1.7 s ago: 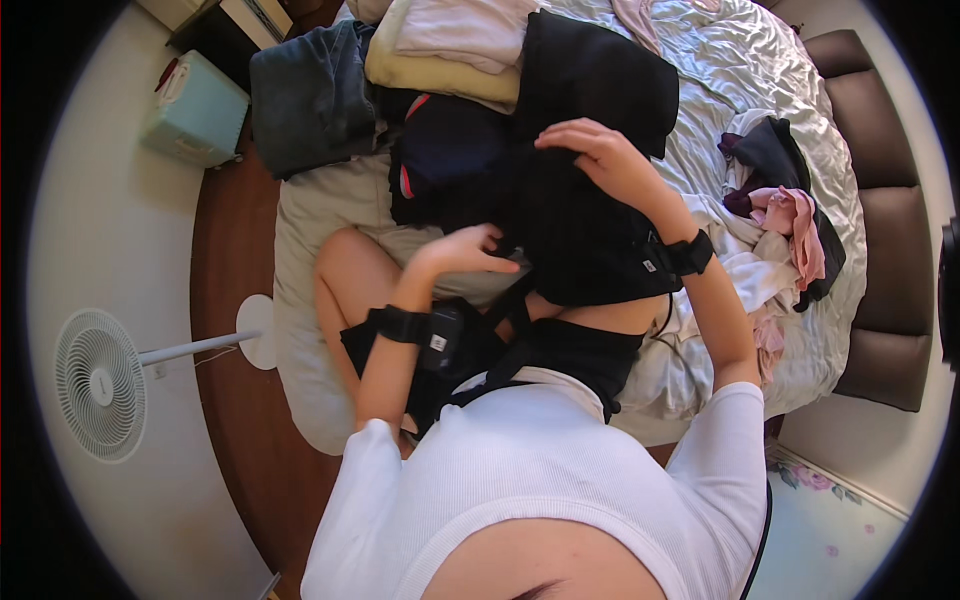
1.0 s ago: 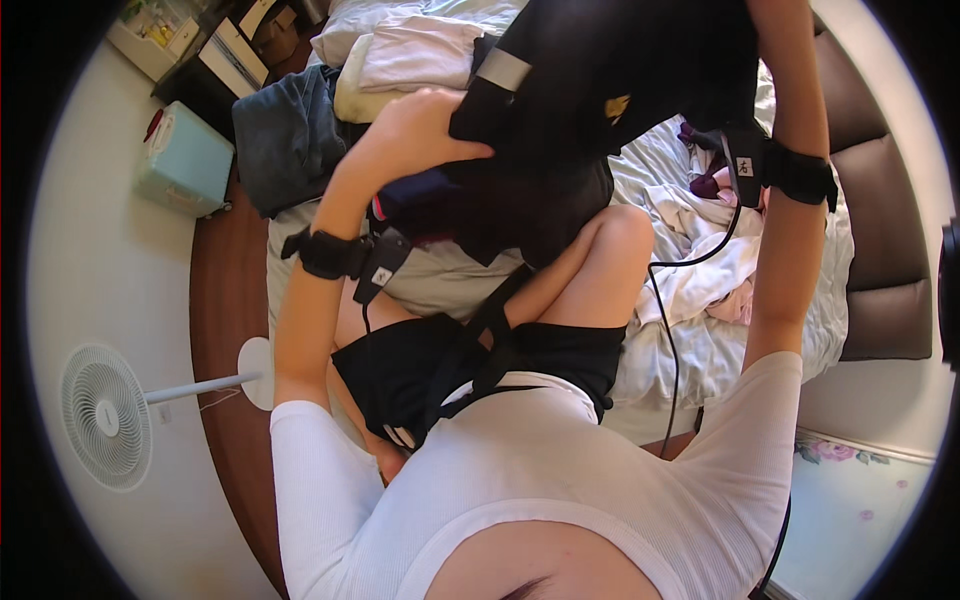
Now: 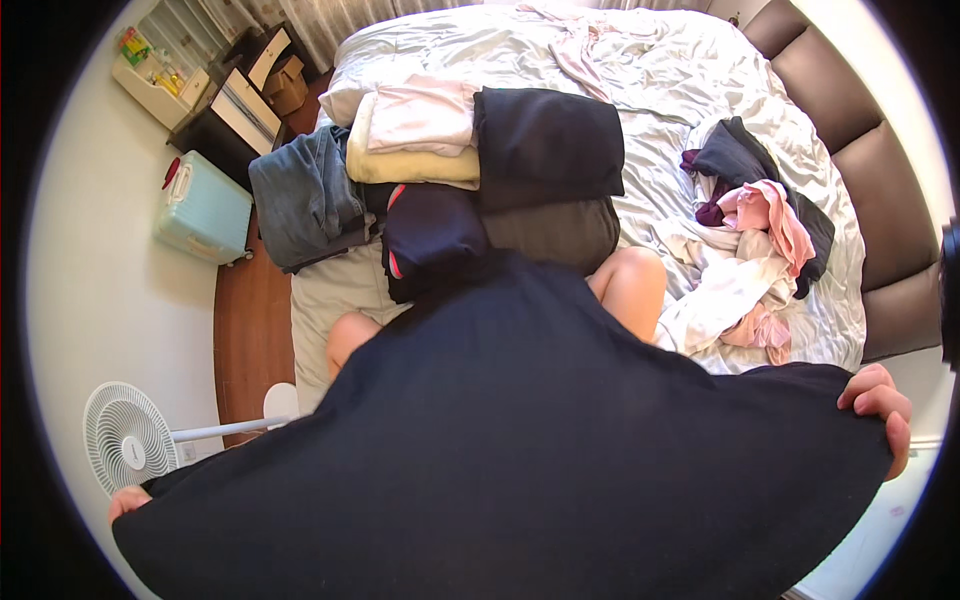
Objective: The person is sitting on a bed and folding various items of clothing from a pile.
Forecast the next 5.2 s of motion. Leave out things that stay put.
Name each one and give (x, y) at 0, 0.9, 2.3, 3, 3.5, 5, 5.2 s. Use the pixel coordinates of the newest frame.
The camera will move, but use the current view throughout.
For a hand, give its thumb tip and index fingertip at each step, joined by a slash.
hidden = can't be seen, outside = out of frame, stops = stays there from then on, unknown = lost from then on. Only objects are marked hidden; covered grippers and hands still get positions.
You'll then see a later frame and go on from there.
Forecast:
black T-shirt with yellow lettering: (510, 442) (480, 222) (467, 226) (471, 214) (470, 213) (475, 245) (470, 245)
left hand: (164, 422)/(151, 431) (402, 314)/(375, 299) (333, 231)/(334, 242) (338, 178)/(339, 186) (407, 191)/(399, 151) (387, 371)/(383, 356) (384, 369)/(381, 353)
right hand: (872, 438)/(882, 407) (579, 304)/(596, 286) (600, 186)/(591, 208) (620, 166)/(606, 160) (503, 182)/(523, 132) (586, 370)/(576, 355) (570, 361)/(562, 349)

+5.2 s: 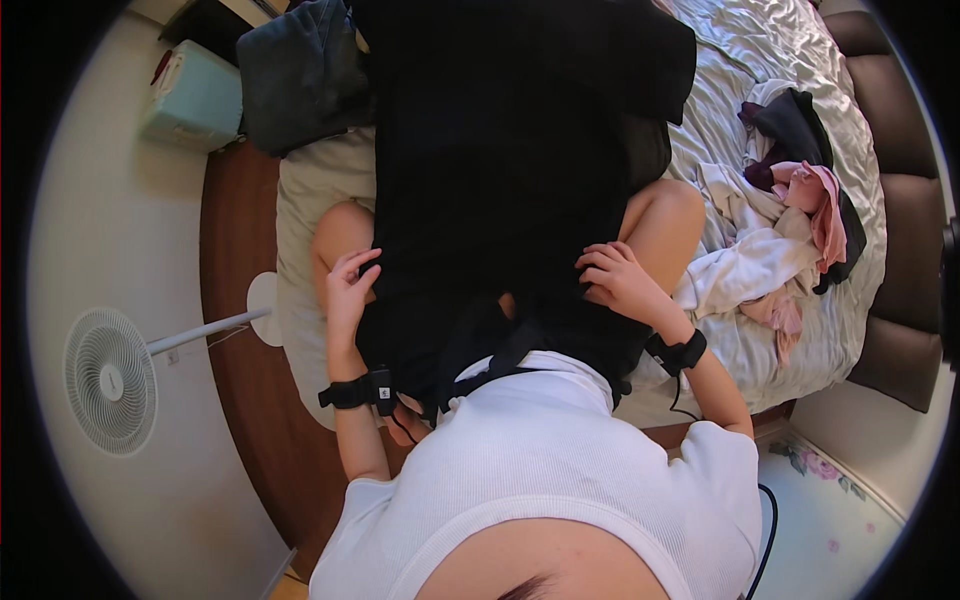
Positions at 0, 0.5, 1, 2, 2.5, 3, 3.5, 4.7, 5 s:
black T-shirt with yellow lettering: (502, 135) (508, 82) (514, 77) (520, 16) (525, 14) (511, 10) (422, 1) (298, 45) (286, 50)
left hand: (379, 269)/(377, 249) (396, 145)/(383, 129) (345, 158)/(338, 160) outside outside (491, 16)/outside (406, 28)/(359, 33) (277, 82)/(288, 72) (276, 108)/(272, 101)
right hand: (593, 291)/(587, 276) (631, 153)/(639, 158) (647, 171)/(656, 156) (706, 39)/(700, 42) (620, 47)/(640, 65) (596, 2)/(608, 2) (441, 25)/outside (342, 36)/(353, 30) (453, 13)/outside

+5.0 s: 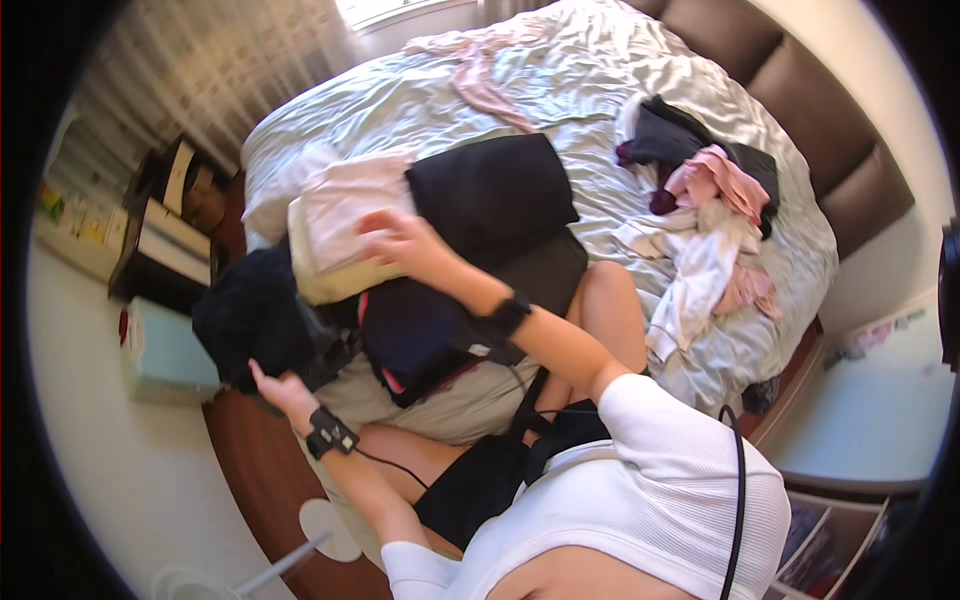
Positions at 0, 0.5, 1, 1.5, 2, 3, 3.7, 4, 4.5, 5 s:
white sweatshirt with leaf print: (693, 267) (701, 265) (696, 289) (580, 370) (571, 352) (742, 336) (649, 235) (638, 272) (763, 592) (582, 539)
left hand: (262, 364)/(254, 357) (296, 377)/(293, 370) (572, 348)/(563, 308) (320, 438)/(301, 421) (607, 420)/(615, 402) (501, 84)/(515, 59) (184, 79)/(185, 72) unknown
right hand: (372, 246)/(365, 224) (700, 288)/(711, 292) (577, 352)/(574, 343) (679, 320)/(679, 315) (653, 393)/(648, 377) (698, 260)/(699, 251) (815, 55)/(812, 46) unknown

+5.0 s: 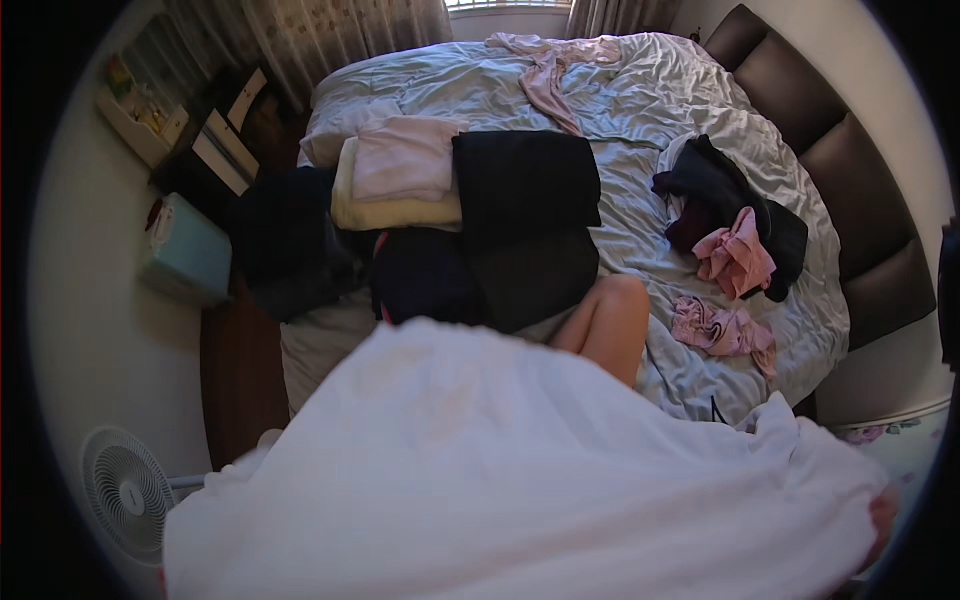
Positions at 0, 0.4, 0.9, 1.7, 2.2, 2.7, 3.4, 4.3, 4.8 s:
white sweatshirt with leaf print: (502, 472) (482, 252) (487, 260) (511, 274) (495, 267) (482, 252) (495, 252) (498, 261) (511, 281)
left hand: (216, 453)/(195, 441) (261, 158)/(249, 137) (417, 381)/(393, 366) (408, 380)/(398, 372) (377, 423)/(346, 400) (456, 395)/(454, 372) (367, 211)/(384, 189) (359, 181)/(348, 158) (498, 219)/(507, 192)

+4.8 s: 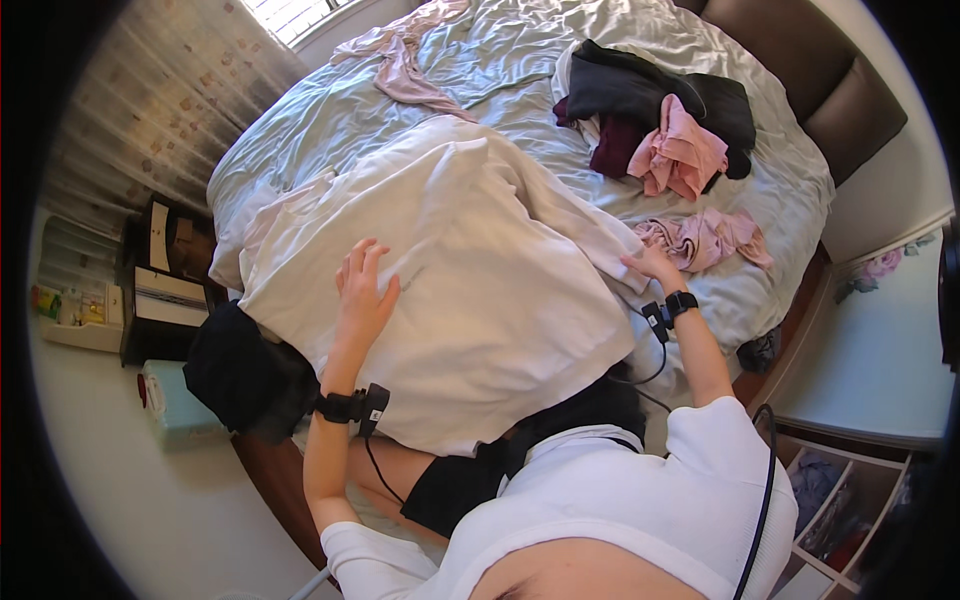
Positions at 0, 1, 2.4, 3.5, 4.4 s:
white sweatshirt with leaf print: (458, 292) (435, 301) (431, 301) (357, 260) (360, 216)
left hand: (391, 279)/(382, 249) (361, 172)/(361, 157) (393, 434)/(395, 429) (225, 372)/(230, 368) (289, 310)/(294, 307)
right hand: (622, 263)/(644, 248) (496, 191)/(468, 198) (593, 271)/(580, 269) (540, 79)/(529, 79) (457, 131)/(457, 127)

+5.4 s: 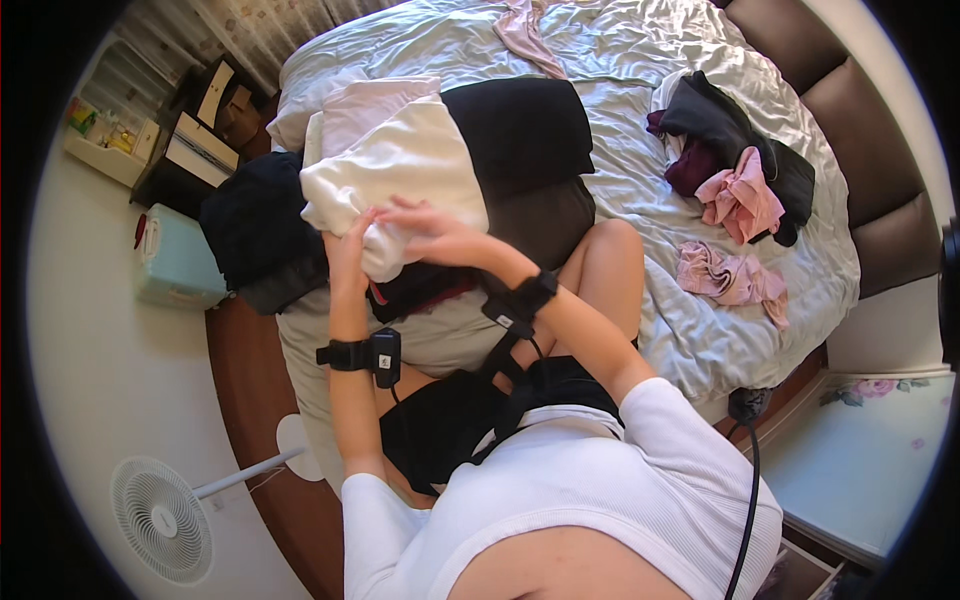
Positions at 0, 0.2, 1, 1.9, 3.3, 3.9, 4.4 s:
white sweatshirt with leaf print: (398, 177) (410, 179) (549, 221) stops
maroon top: (689, 168) (689, 168) (689, 168) (703, 197) (478, 366) (480, 245) (441, 235)
left hand: (361, 209)/(348, 195) (397, 184)/(371, 162) (511, 253)/(469, 228) (525, 256)/(517, 222) (188, 326)/(176, 319) (401, 235)/(373, 225) (460, 307)/(435, 268)
right hand: (419, 241)/(397, 202) (506, 182)/(508, 175) (575, 215)/(600, 204) (706, 223)/(704, 207) (759, 189)/(760, 183) (549, 194)/(559, 175) (437, 307)/(426, 296)

